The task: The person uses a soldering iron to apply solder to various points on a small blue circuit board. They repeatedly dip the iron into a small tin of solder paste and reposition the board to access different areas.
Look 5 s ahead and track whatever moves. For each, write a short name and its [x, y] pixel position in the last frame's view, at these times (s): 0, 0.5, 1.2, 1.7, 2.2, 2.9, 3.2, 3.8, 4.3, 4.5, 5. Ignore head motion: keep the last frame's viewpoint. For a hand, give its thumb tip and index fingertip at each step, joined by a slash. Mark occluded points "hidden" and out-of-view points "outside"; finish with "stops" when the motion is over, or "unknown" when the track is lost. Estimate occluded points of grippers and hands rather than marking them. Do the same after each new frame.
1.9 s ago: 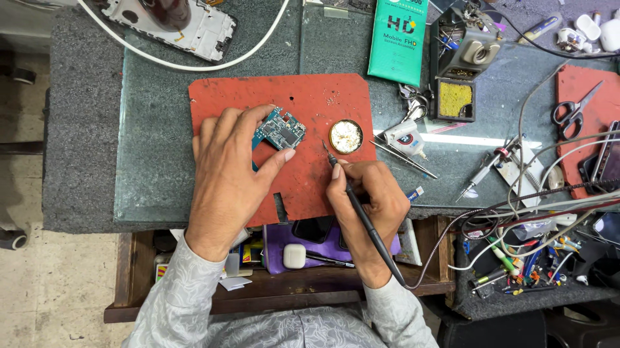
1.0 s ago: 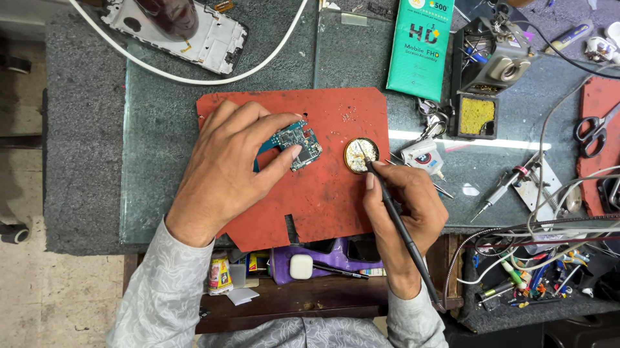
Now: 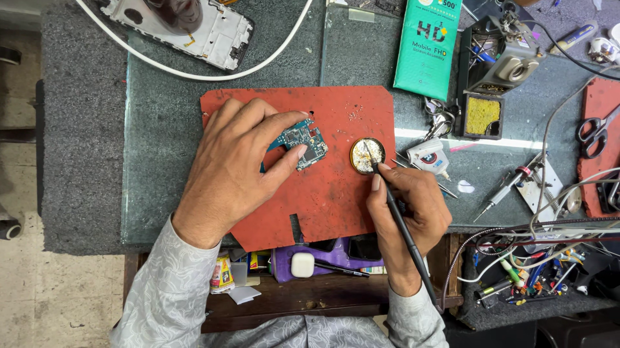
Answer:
small blue circuit board: [303, 141] [304, 142] [294, 146] [295, 144] [292, 148] [291, 148] stops
black soldering iron: [401, 225] [396, 228] [351, 234] stops
left hand: [302, 153]/[299, 117] [301, 152]/[299, 117] [299, 154]/[294, 117] [298, 154]/[292, 117] [297, 157]/[286, 124] [298, 158]/[286, 122] [299, 158]/[287, 123] [299, 158]/[287, 123] [298, 160]/[287, 125] [298, 164]/[289, 126] [301, 172]/[288, 129]
right hand: [377, 177]/[384, 169] [372, 178]/[380, 171] [332, 197]/[342, 190] [326, 198]/[334, 187] stops

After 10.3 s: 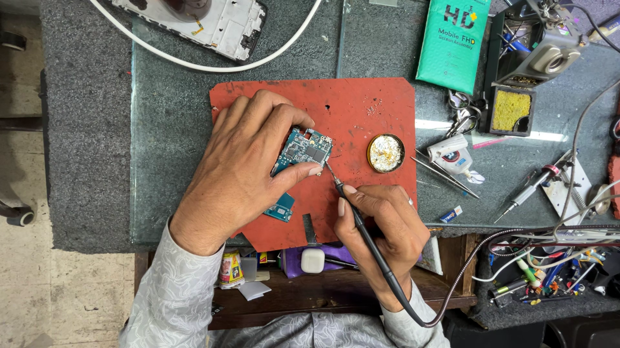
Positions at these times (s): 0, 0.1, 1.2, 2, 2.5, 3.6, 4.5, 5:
small blue circuit board: [304, 150] [304, 150] [327, 145] [331, 139] stops
black soldering iron: [367, 238] [367, 238] [398, 242] [385, 238] stops
left hand: [318, 173]/[304, 127] [318, 173]/[304, 126] [326, 176]/[313, 118] [321, 171]/[332, 117] stops
right hand: [341, 199]/[349, 190] [341, 200]/[350, 190] [365, 205]/[373, 190] [354, 203]/[362, 189] [353, 203]/[360, 185] stops

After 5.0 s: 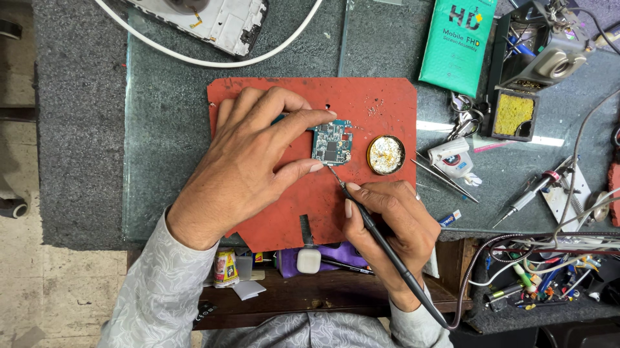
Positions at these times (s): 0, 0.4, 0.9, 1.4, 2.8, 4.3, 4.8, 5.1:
black soldering iron: [383, 243] [392, 247] [439, 237] [429, 233] [382, 245] [375, 244] stops
left hand: [318, 174]/[329, 119] [319, 174]/[328, 119] [326, 176]/[326, 120] [324, 176]/[328, 119] [322, 174]/[322, 117] [325, 178]/[316, 120] [329, 182]/[306, 128] [330, 179]/[304, 129]
right hand: [349, 203]/[355, 188] [360, 205]/[367, 194] [414, 183]/[419, 171] [396, 178]/[404, 166] [354, 197]/[364, 189] [352, 199]/[360, 191] stops

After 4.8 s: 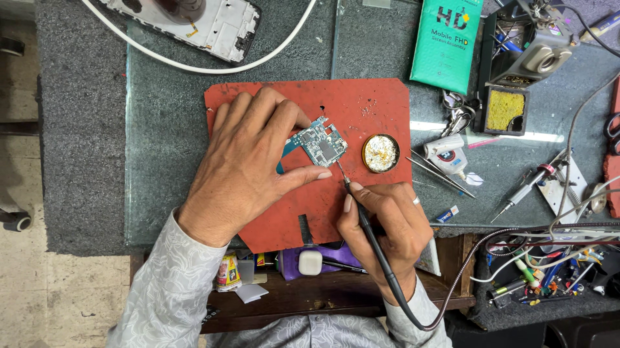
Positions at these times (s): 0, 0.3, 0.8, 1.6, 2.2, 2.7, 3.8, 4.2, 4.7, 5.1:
small blue circuit board: [319, 143] [319, 143] [319, 148] [317, 152] [307, 155] stops
black soldering iron: [371, 239] [372, 240] [375, 241] [377, 243] [395, 226] [383, 226] [385, 220] stops
left hand: [325, 180]/[300, 128] [325, 177]/[298, 129] [323, 169]/[299, 130] [324, 178]/[327, 127] [322, 169]/[312, 126] stops
right hand: [350, 198]/[356, 188] [350, 201]/[355, 189] [354, 199]/[360, 188] [354, 199]/[358, 191] [363, 184]/[374, 172] [351, 186]/[361, 176] [350, 181]/[360, 172] [352, 183]/[360, 176] [349, 180]/[359, 174] [350, 180]/[358, 171]

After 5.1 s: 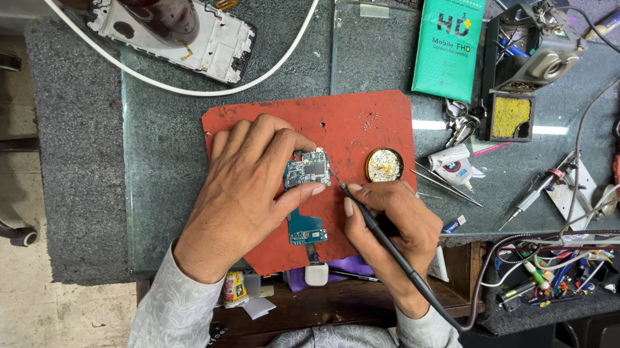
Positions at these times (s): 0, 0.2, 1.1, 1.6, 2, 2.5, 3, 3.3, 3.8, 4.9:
black soldering iron: [387, 244] [387, 242] [388, 245] [423, 263] [443, 242] [446, 239] [412, 253] [385, 247] [384, 245] [412, 244]
right hand: [349, 200]/[358, 191] [349, 200]/[359, 195] [351, 203]/[359, 197] [381, 207]/[390, 202] [408, 185]/[416, 178] [411, 182]/[418, 177] [377, 203]/[392, 198] [350, 205]/[361, 196] [348, 204]/[357, 194] [368, 206]/[373, 191]

